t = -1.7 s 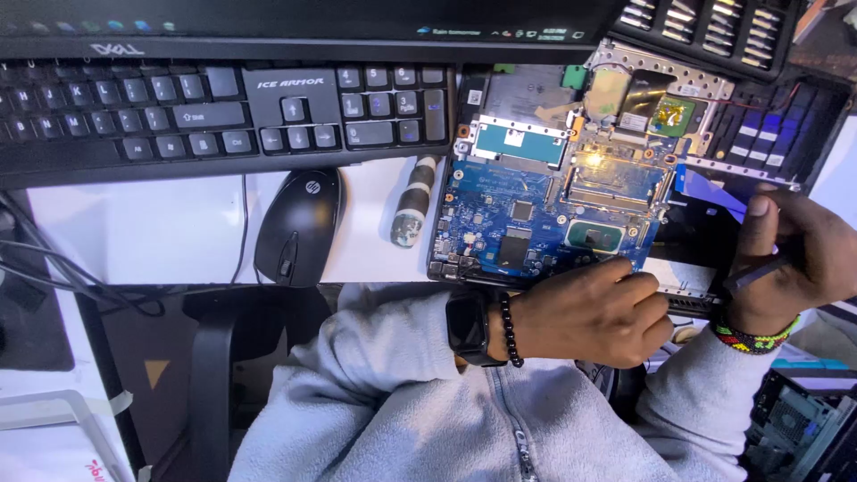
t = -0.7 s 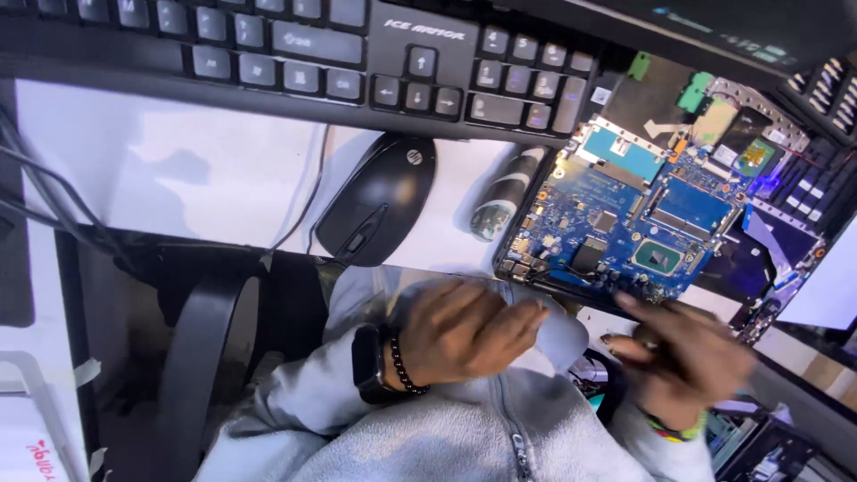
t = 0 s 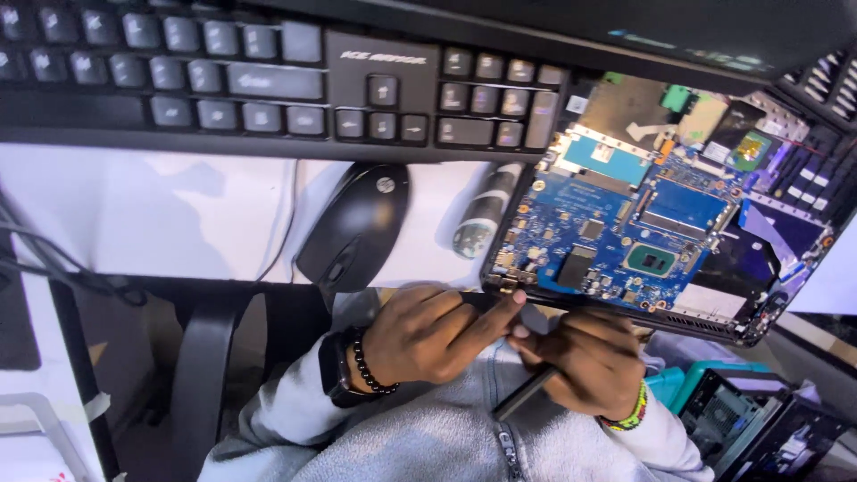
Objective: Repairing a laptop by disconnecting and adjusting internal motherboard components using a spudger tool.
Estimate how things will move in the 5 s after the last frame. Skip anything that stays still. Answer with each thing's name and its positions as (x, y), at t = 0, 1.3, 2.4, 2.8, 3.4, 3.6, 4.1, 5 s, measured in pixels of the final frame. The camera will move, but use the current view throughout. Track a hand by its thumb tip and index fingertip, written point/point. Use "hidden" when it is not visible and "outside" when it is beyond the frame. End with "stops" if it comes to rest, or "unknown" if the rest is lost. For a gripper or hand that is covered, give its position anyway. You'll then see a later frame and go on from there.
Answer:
black precision screwdriver: (525, 392) (714, 366) (587, 333) (585, 331) (579, 337) (587, 337) (600, 334) (613, 336)
left hand: (497, 323)/(522, 295) (515, 313)/(527, 295) (526, 328)/(524, 301) stops
right hand: (523, 347)/(520, 341) (677, 337)/(678, 325) (571, 335)/(583, 320) (573, 321)/(573, 315) (562, 328)/(568, 322) (571, 328)/(577, 324) (585, 326)/(587, 328) (579, 333)/(580, 322)

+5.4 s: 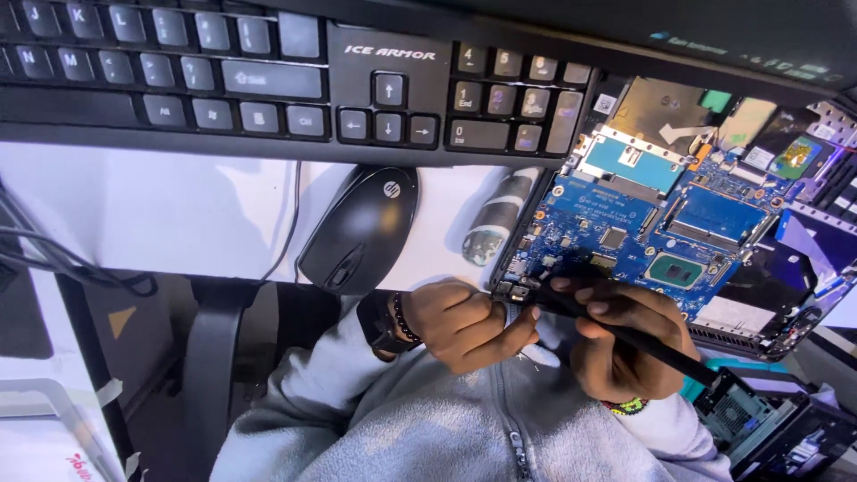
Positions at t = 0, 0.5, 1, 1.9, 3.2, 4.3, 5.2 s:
black precision screwdriver: (623, 333) (610, 346) (604, 362) (598, 364) (588, 360) (588, 340) hidden
left hand: (539, 337)/(537, 313) (535, 337)/(535, 315) (527, 335)/(531, 322) (535, 373)/(534, 316) (536, 374)/(535, 319) (616, 413)/(650, 415) (603, 396)/(662, 408)
right hand: (591, 320)/(605, 314) (574, 325)/(594, 320) (588, 331)/(570, 316) (558, 334)/(584, 327) (551, 326)/(567, 313) (607, 360)/(573, 314) (636, 377)/(571, 317)

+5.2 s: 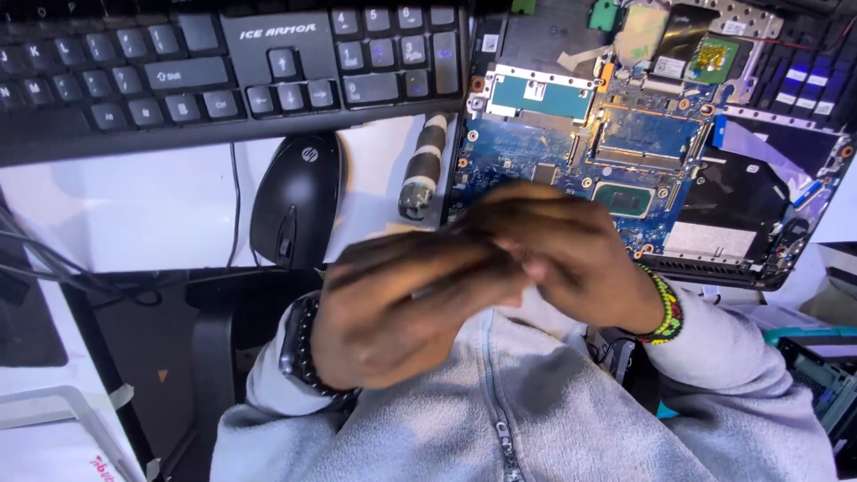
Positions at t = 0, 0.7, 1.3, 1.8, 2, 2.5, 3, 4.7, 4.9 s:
black precision screwdriver: hidden hidden hidden (520, 295) (502, 253) (539, 242) (590, 242) hidden hidden
left hand: (493, 289)/(533, 280) (496, 296)/(545, 283) (537, 300)/(520, 229) (543, 309)/(528, 271) (548, 316)/(522, 235) (484, 255)/(485, 220) (473, 242)/(485, 225) (518, 303)/(515, 283) (511, 324)/(509, 286)
right hand: (521, 265)/(480, 236) (530, 280)/(485, 240) (515, 260)/(504, 247) (521, 270)/(504, 229) (530, 235)/(519, 240) (524, 243)/(506, 237) (560, 246)/(539, 247) unknown

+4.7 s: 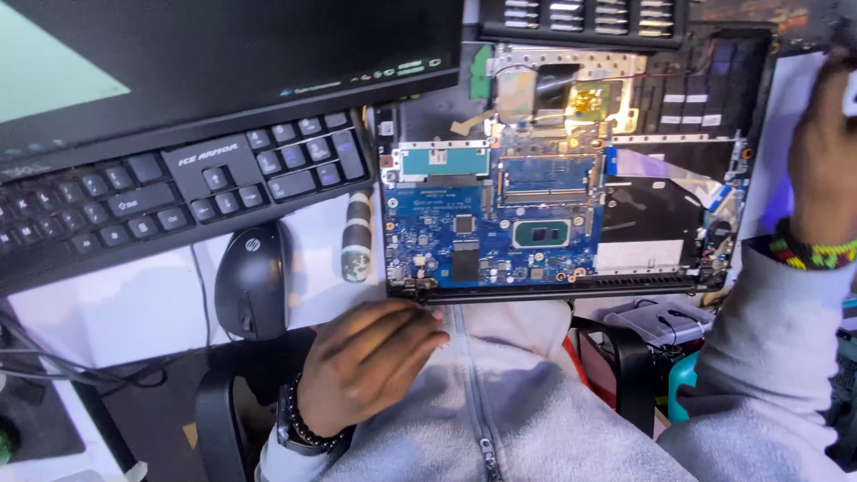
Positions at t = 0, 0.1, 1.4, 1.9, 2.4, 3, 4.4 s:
black precision screwdriver: hidden hidden (463, 332) (466, 343) hidden hidden (431, 344)
left hand: (446, 340)/(440, 322) (448, 360)/(437, 325) (379, 344)/(407, 334) (379, 357)/(400, 325) (449, 366)/(441, 344) (468, 404)/(473, 365) (502, 377)/(428, 332)

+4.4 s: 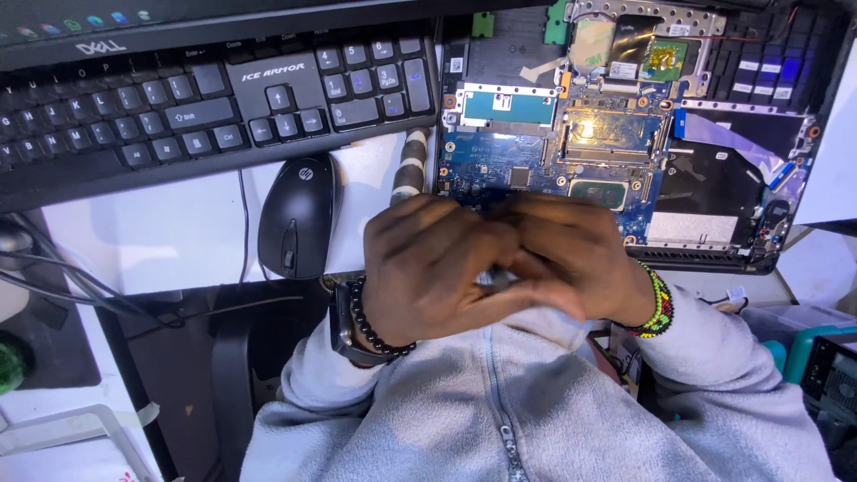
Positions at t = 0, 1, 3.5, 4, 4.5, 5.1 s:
black precision screwdriver: (493, 278) (667, 217) hidden outside outside outside
left hand: (577, 307)/(499, 258) (508, 218)/(517, 202) (502, 292)/(518, 282) (522, 279)/(530, 270) (529, 264)/(533, 256) (519, 256)/(522, 245)
right hand: (509, 255)/(533, 260) (600, 218)/(595, 209) outside outside outside outside

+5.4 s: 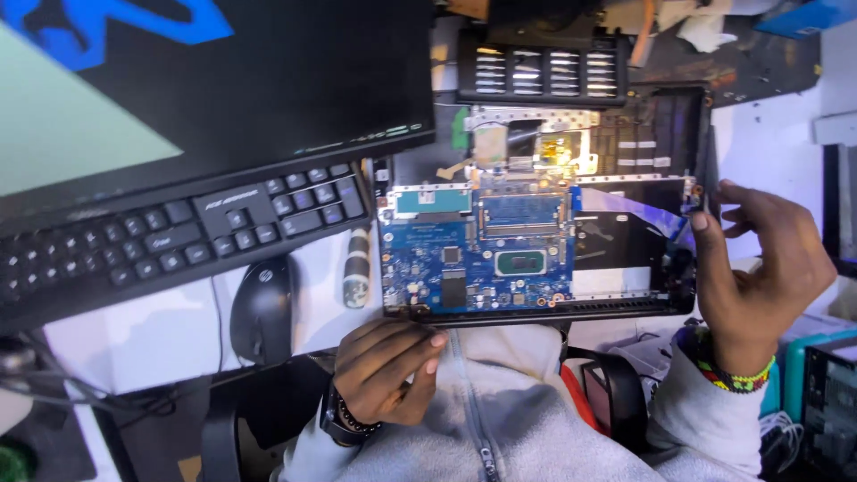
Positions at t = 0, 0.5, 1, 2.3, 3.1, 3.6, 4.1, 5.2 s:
black screwdriver bit case: (542, 71) (542, 71) (542, 71) (542, 71) (539, 89) (541, 70) (561, 49) (563, 50)
left hand: (431, 356)/(441, 338) (369, 372)/(375, 355) (384, 349)/(387, 335) (433, 369)/(416, 344) (444, 375)/(426, 336) stops
right hand: (700, 205)/(725, 191) (714, 189)/(732, 185) (704, 274)/(718, 259) (768, 259)/(774, 255) (523, 110)/(567, 57) (536, 100)/(564, 104) (534, 89)/(511, 85) (515, 131)/(542, 118)

